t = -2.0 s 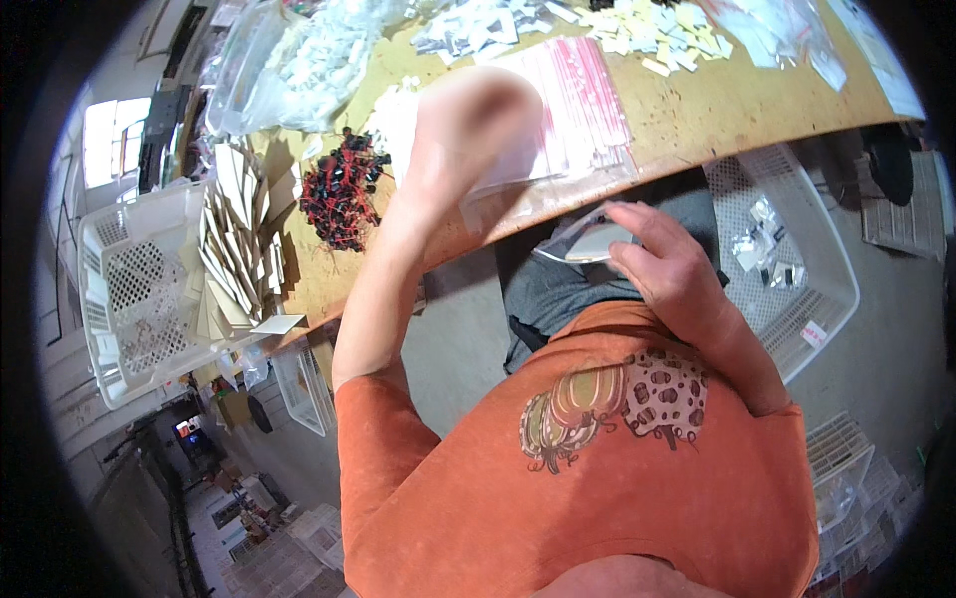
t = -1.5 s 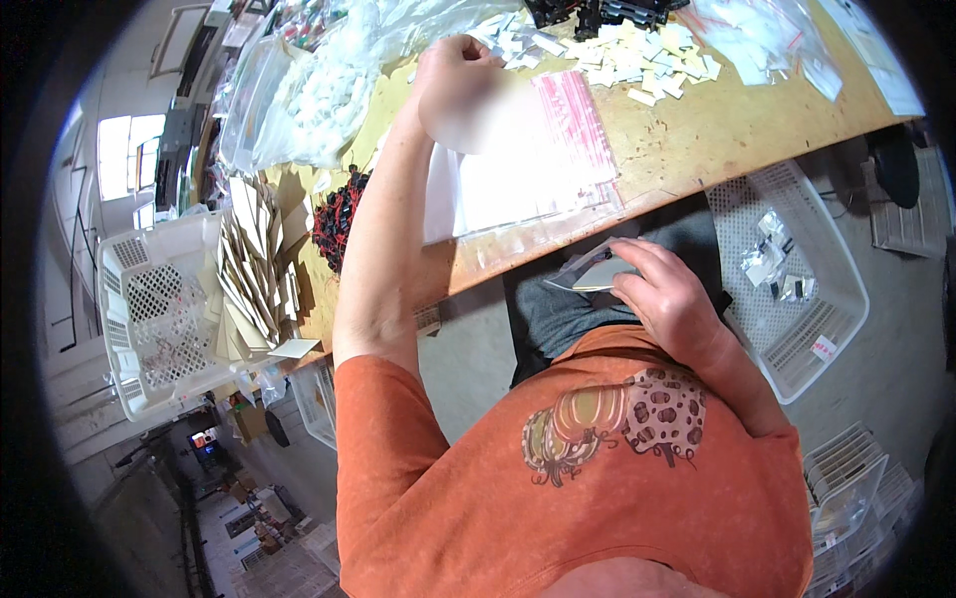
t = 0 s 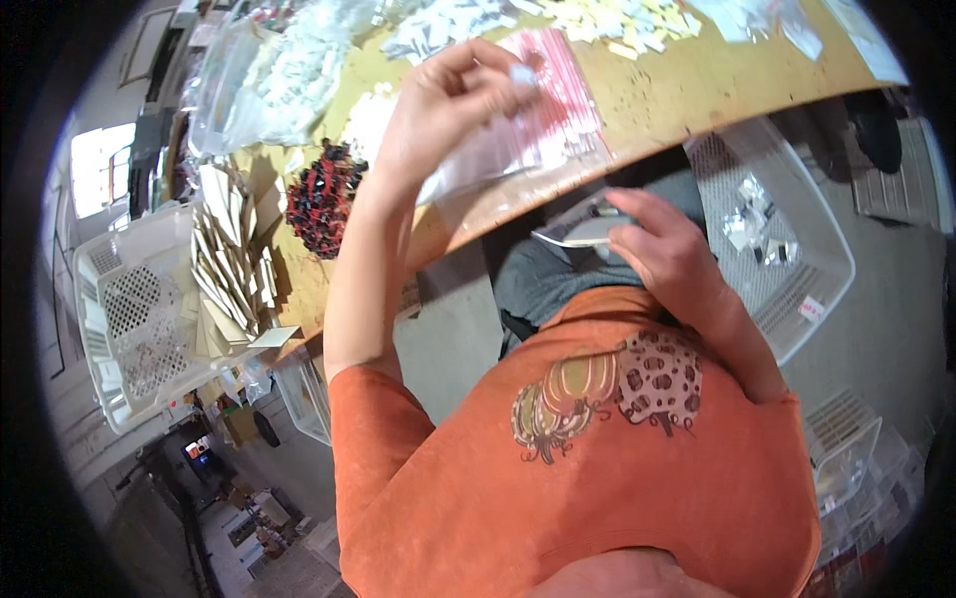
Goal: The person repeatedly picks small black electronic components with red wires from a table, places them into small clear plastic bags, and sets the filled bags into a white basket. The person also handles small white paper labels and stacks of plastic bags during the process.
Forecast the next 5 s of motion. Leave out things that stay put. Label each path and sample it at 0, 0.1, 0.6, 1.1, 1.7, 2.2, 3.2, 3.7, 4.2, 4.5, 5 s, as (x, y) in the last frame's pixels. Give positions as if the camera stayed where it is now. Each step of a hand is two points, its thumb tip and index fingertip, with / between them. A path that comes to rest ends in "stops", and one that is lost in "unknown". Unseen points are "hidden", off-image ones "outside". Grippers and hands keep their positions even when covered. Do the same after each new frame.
clear zip bag with cardboard insert: (583, 224) (592, 232) (594, 228) (631, 212) (687, 174) (630, 201) (622, 207) (592, 238) (576, 247) (584, 232) (580, 231)
small gray strip: (521, 75) (601, 208) (615, 215) hidden hidden hidden hidden hidden hidden hidden hidden
small clear packet of white parts: hidden hidden hidden (727, 35) (692, 165) (627, 207) hidden hidden hidden hidden hidden
black battery holder: hidden hidden hidden hidden hidden hidden outside (585, 223) (586, 233) (595, 222) (591, 217)
left hand: (515, 87)/(512, 76) (596, 220)/(590, 201) (592, 151)/(589, 139) (711, 48)/(710, 38) (668, 158)/(660, 154) (651, 140)/(639, 130) (323, 6)/(329, 6) (559, 258)/(564, 239) (385, 22)/(378, 9) (396, 11)/outside (332, 66)/(314, 62)
right hand: (619, 246)/(623, 239) (614, 247)/(621, 238) (629, 251)/(633, 236) (654, 245)/(660, 233) (690, 215)/(696, 206) (656, 231)/(659, 215) (652, 235)/(653, 221) (612, 263)/(614, 257) (613, 263)/(611, 252) (623, 252)/(623, 244) (615, 246)/(619, 239)

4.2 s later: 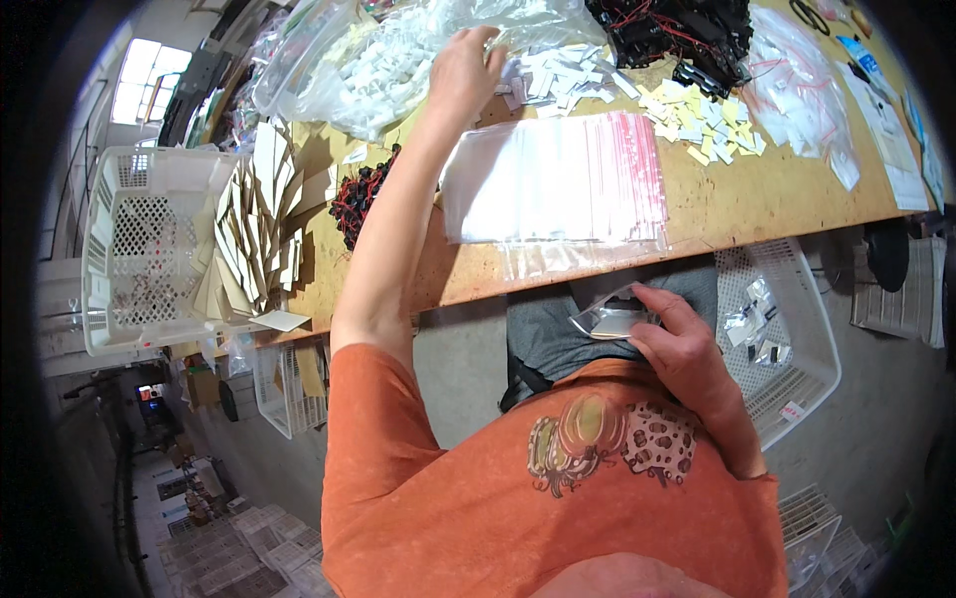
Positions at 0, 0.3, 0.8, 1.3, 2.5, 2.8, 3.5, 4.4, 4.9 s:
clear zip bag with cardboard insert: (612, 315) (623, 304) (617, 302) (618, 309) (608, 306) (606, 314) (614, 323) (619, 324) (631, 327)
small white plastic part: hidden hidden hidden (409, 66) (595, 294) hidden hidden hidden hidden
left hand: (501, 50)/(498, 34) (506, 41)/(500, 22) (426, 70)/(409, 58) (416, 68)/(408, 66) (589, 310)/(590, 276) (580, 326)/(576, 272) (569, 328)/(575, 318) (602, 325)/(606, 310) (596, 338)/(594, 337)
right hand: (641, 337)/(642, 327) (651, 329)/(654, 323) (645, 322)/(650, 317) (644, 325)/(648, 317) (631, 332)/(633, 322) (632, 342)/(632, 328) (631, 344)/(624, 329) (634, 312)/(629, 312) (659, 305)/(658, 304)

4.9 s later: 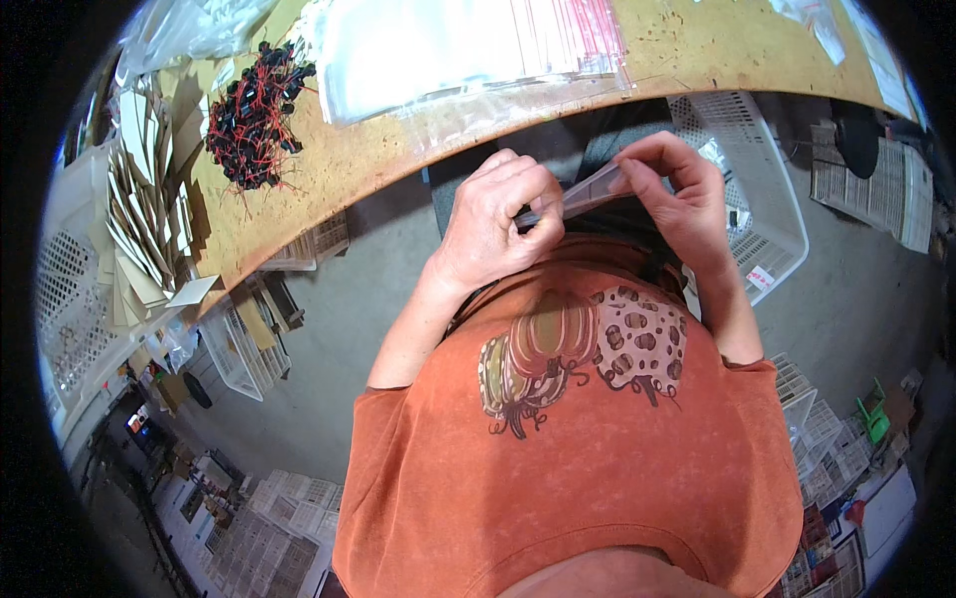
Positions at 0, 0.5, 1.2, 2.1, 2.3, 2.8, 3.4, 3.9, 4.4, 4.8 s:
clear zip bag with cardboard insert: (589, 191) (767, 225) hidden hidden hidden hidden hidden hidden hidden hidden
clear zip bag: hidden hidden (525, 141) (538, 161) (542, 161) (557, 163) (542, 211) (535, 221) (529, 226) (535, 210)
left hand: (546, 210)/(543, 209) (502, 60)/(465, 53) (513, 141)/(502, 146) (551, 209)/(544, 210) (538, 198)/(535, 200) (563, 212)/(549, 210) (513, 209)/(504, 207) (507, 212)/(495, 208) (497, 241)/(489, 232) (214, 205)/(206, 197)
right hand: (622, 163)/(619, 162) (799, 171)/(799, 166) (560, 151)/(559, 151) (549, 190)/(557, 204) (549, 190)/(558, 205) (590, 175)/(589, 194) (577, 216)/(576, 207) (570, 216)/(566, 206) (572, 224)/(573, 216) (579, 211)/(577, 204)

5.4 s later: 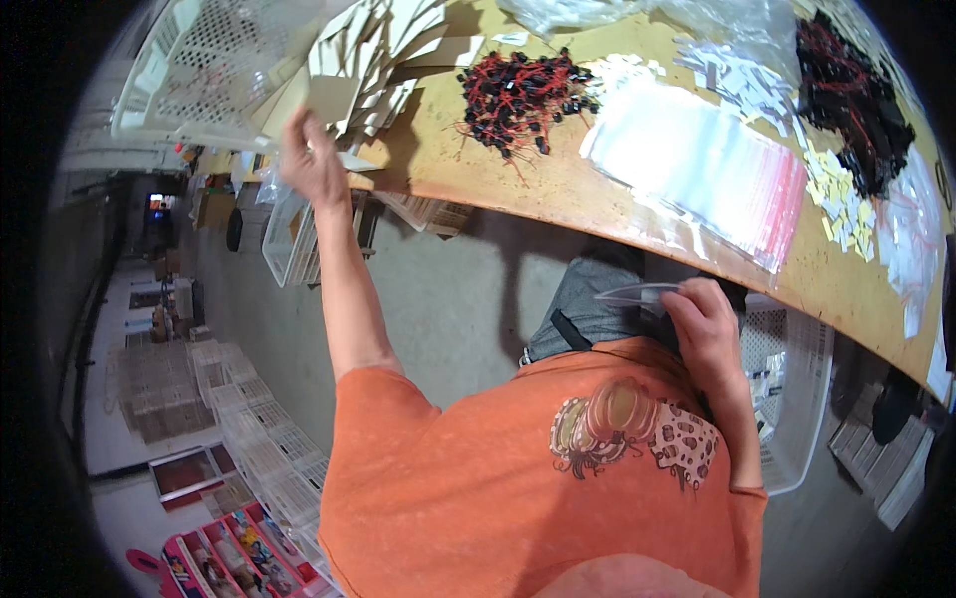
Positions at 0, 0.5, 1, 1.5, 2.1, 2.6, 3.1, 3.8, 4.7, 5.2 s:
clear zip bag: (639, 299) (655, 290) (625, 301) (639, 310) (627, 319) (641, 312) stops
flat cardboard piece: (329, 102) (613, 255) (624, 266) (642, 307) (627, 318) (640, 314) stops
small black component with red wires: hidden hidden hidden hidden hidden hidden hidden hidden (542, 145) (533, 175)
left hand: (310, 116)/(308, 107) (578, 250)/(584, 239) (594, 247)/(604, 244) (619, 318)/(628, 306) (611, 326)/(611, 311) (622, 323)/(632, 314) (634, 339)/(638, 316) (627, 297)/(631, 287) (554, 150)/(539, 139) (537, 179)/(531, 155)
right hand: (674, 310)/(672, 303) (672, 313)/(670, 304) (655, 319)/(655, 307) (653, 327)/(653, 315) (646, 339)/(645, 331) (655, 340)/(656, 332) (657, 347)/(656, 343) (649, 347)/(647, 340) (668, 335)/(662, 324) (666, 330)/(662, 320)

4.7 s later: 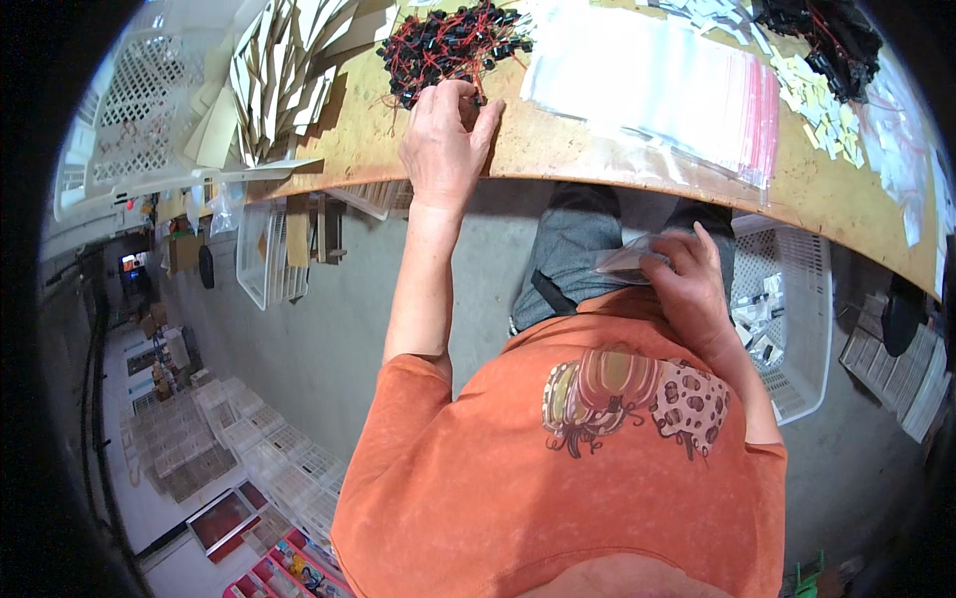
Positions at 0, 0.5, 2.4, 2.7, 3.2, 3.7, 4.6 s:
clear zip bag: (627, 260) (624, 254) (643, 250) (641, 248) (656, 249) (651, 247) (673, 239)
flat cardboard piece: (624, 269) (621, 262) (640, 262) (639, 259) (652, 261) (648, 259) (665, 249)
small black component with red wires: (476, 100) (474, 134) hidden hidden hidden hidden hidden
small cream pad: hidden hidden hidden hidden hidden (670, 27) (709, 207)
left hand: (492, 103)/(472, 95) (479, 137)/(467, 114) outside outside (687, 26)/(692, 18) (667, 27)/(665, 18) (703, 207)/(705, 190)
right hand: (657, 276)/(649, 265) (654, 271)/(648, 261) (665, 273)/(666, 266) (660, 275)/(663, 267) (671, 278)/(672, 270) (668, 277)/(670, 270) (699, 266)/(700, 263)

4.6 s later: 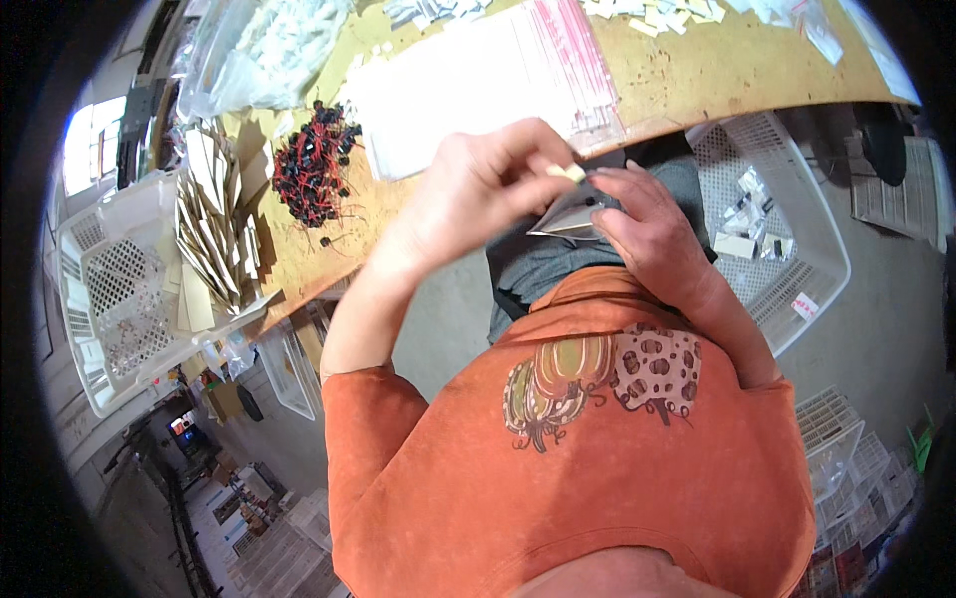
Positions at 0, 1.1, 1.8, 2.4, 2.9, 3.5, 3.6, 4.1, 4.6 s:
clear zip bag: (571, 214) (578, 216) (582, 215) (590, 203) (613, 197) (624, 192) (630, 191) stops
flat cardboard piece: (568, 227) (578, 230) (580, 228) (586, 217) (607, 211) (620, 206) (627, 205) (633, 200) hidden
small cream pad: (566, 173) (599, 212) (601, 214) (601, 207) hidden hidden hidden hidden hidden
small gray strip: hidden outside outside (496, 16) hidden hidden hidden hidden hidden
small clear packet of white parts: hidden hidden hidden hidden hidden hidden hidden (751, 90) (633, 178)
left hand: (561, 177)/(553, 160) outside outside (493, 34)/(489, 25) (588, 193)/(587, 174) (717, 20)/(723, 7) (719, 29)/(727, 19) (725, 112)/(736, 82) (618, 198)/(615, 188)
right hand: (609, 225)/(611, 220) (611, 236)/(610, 226) (613, 234)/(609, 224) (618, 221)/(622, 214) (637, 225)/(640, 218) (647, 221)/(648, 214) (653, 220)/(653, 215) (663, 220)/(660, 208) (647, 221)/(645, 207)

